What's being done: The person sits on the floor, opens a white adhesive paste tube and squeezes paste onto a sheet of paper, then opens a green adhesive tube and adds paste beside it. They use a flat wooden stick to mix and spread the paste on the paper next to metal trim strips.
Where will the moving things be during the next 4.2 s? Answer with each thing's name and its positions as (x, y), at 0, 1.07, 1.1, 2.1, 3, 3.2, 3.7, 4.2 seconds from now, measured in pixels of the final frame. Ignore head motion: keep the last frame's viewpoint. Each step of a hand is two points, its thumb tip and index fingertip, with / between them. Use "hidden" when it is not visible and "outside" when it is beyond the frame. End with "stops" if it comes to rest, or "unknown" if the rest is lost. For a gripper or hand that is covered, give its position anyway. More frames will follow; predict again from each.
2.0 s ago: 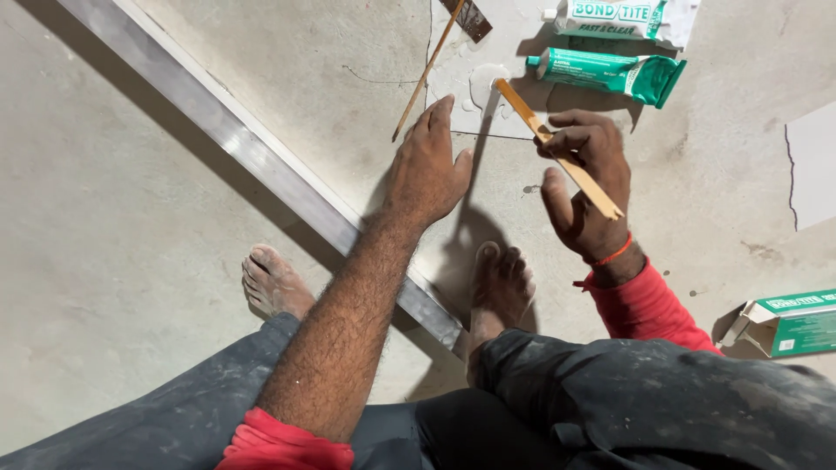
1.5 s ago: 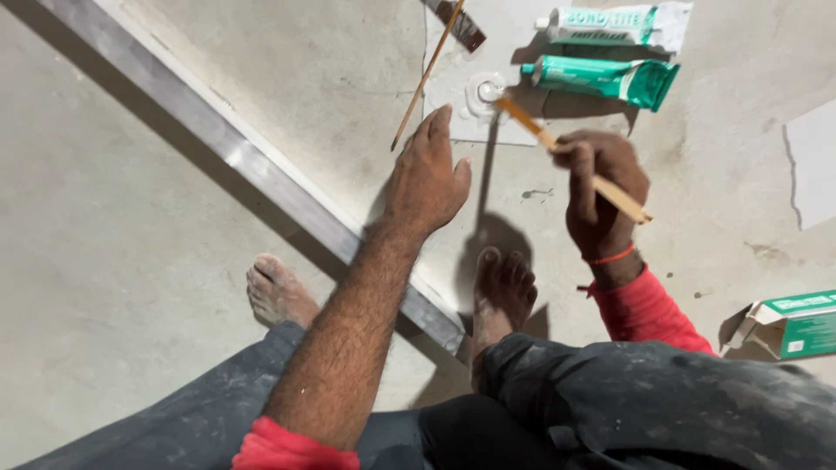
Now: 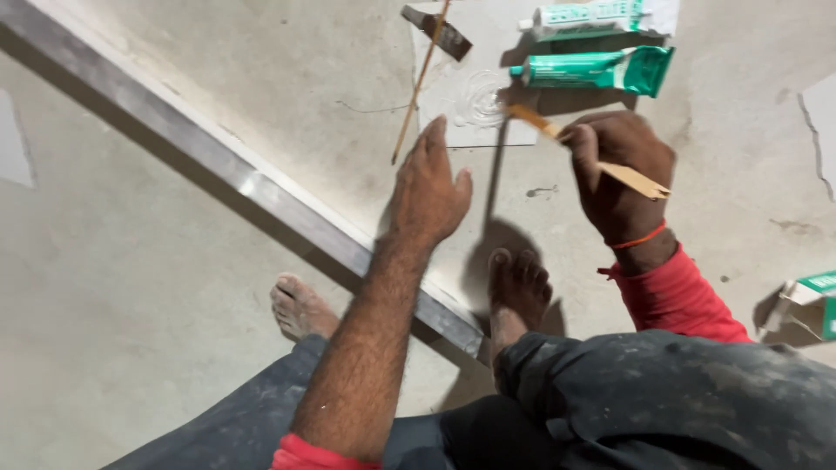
flat wooden mixing stick: (588, 153) (529, 158) (538, 157) (567, 155) (550, 149) (563, 152) (549, 147) (541, 151)
left hand: (461, 175)/(430, 120) (464, 181)/(433, 119) (462, 183)/(431, 120) (461, 193)/(430, 132) (444, 200)/(425, 135) stops
right hand: (566, 134)/(560, 146) (534, 132)/(537, 140) (533, 133)/(538, 139) (545, 142)/(544, 152) (530, 135)/(535, 140) (543, 128)/(548, 140) (527, 132)/(532, 136) (523, 143)/(527, 144)

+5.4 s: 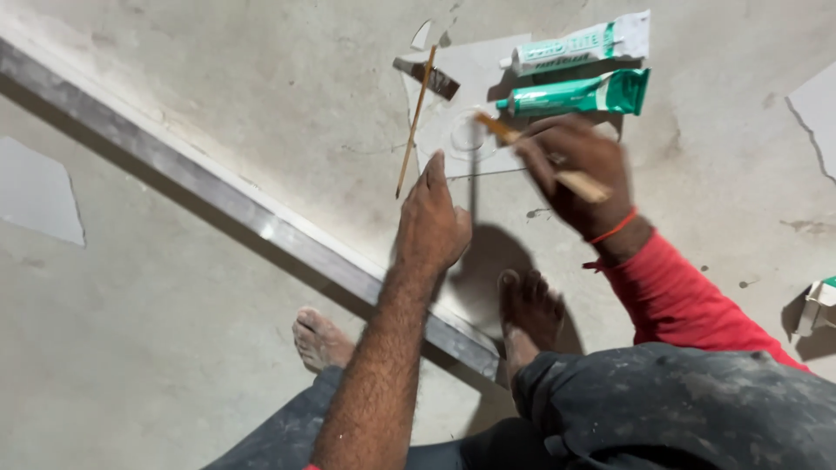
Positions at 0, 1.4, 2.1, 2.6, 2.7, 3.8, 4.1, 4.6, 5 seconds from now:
flat wooden mixing stick: (541, 157) (567, 159) (560, 157) (556, 164) (528, 159) (508, 171) (505, 172) (507, 160) (505, 165)
left hand: (455, 212)/(431, 153) (453, 209)/(429, 149) (452, 205)/(426, 143) (451, 206)/(425, 144) (453, 208)/(426, 147) (447, 223)/(420, 157) (441, 222)/(416, 161) (445, 214)/(415, 157) (440, 214)/(408, 156)
right hand: (518, 147)/(522, 147) (542, 140)/(546, 147) (534, 133)/(543, 145) (528, 141)/(535, 154) (511, 146)/(517, 148) (500, 161)/(500, 151) (488, 169)/(487, 163) (502, 141)/(504, 134) (479, 160)/(491, 162)

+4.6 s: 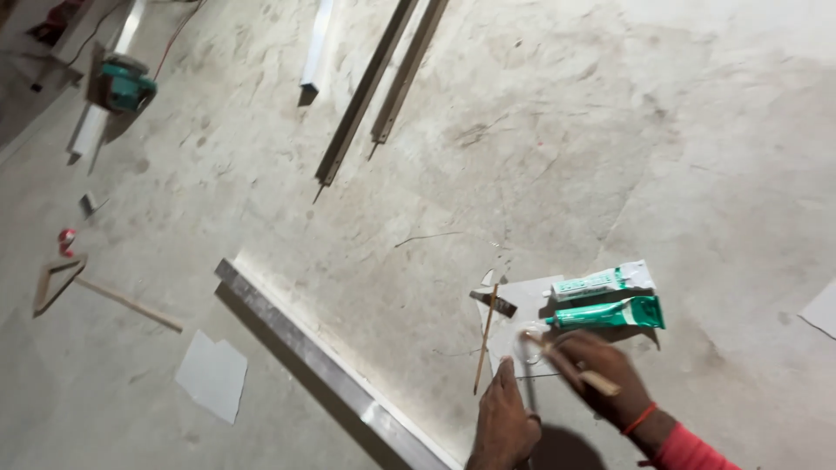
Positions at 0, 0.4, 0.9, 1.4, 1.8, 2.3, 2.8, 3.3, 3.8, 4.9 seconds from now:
flat wooden mixing stick: (570, 363) (576, 369) (568, 370) (577, 369) (583, 371) (571, 369) (583, 371) (595, 369) (591, 366) (590, 373)
left hand: (531, 411)/(504, 357) (528, 412)/(499, 356) (525, 416)/(497, 361) (524, 410)/(500, 361) (523, 415)/(500, 363) (521, 413)/(499, 362) (523, 422)/(500, 369) (521, 407)/(501, 355) (528, 406)/(506, 349) (541, 419)/(533, 385)
right hand: (563, 348)/(565, 343) (553, 363)/(564, 365) (549, 363)/(554, 361) (564, 350)/(567, 348) (559, 369)/(561, 362) (550, 359)/(556, 364) (562, 369)/(561, 362) (572, 352)/(574, 361) (566, 350)/(571, 359) (564, 357)/(578, 365)

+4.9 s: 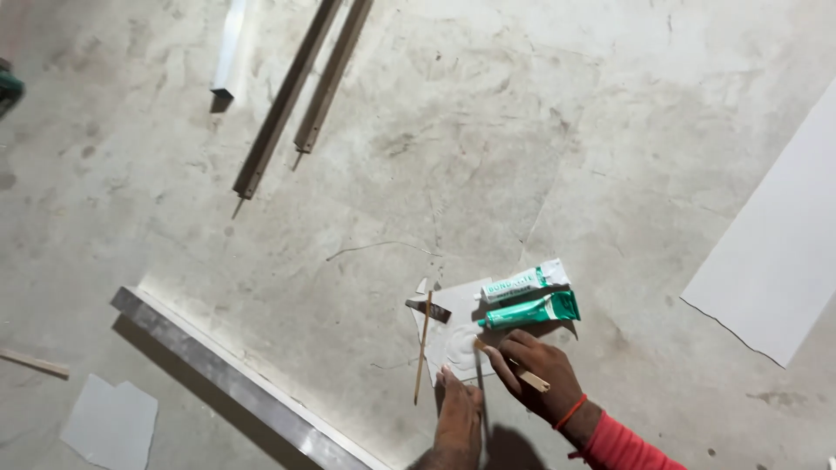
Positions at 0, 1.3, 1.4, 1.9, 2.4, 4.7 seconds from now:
flat wooden mixing stick: (513, 366) (518, 382) (508, 384) (505, 389) (483, 414) (475, 379)
right hand: (490, 353)/(502, 359) (522, 409)/(513, 393) (517, 396)/(502, 384) (502, 399)/(510, 385) (470, 431)/(486, 403) (494, 404)/(486, 382)

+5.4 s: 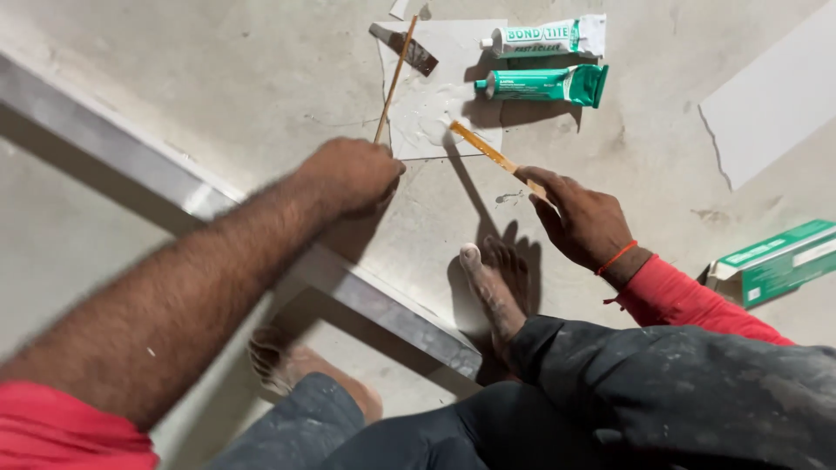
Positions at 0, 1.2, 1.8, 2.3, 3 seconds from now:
flat wooden mixing stick: (512, 168) (487, 197) (496, 179) (463, 188) (491, 196)
left hand: (379, 187)/(378, 177) (52, 131)/(41, 109) (330, 226)/(346, 201) (231, 163)/(234, 141) (259, 185)/(268, 159)
right hand: (535, 206)/(526, 170) (512, 226)/(500, 205) (523, 208)/(508, 189) (491, 216)/(473, 196) (518, 220)/(503, 200)

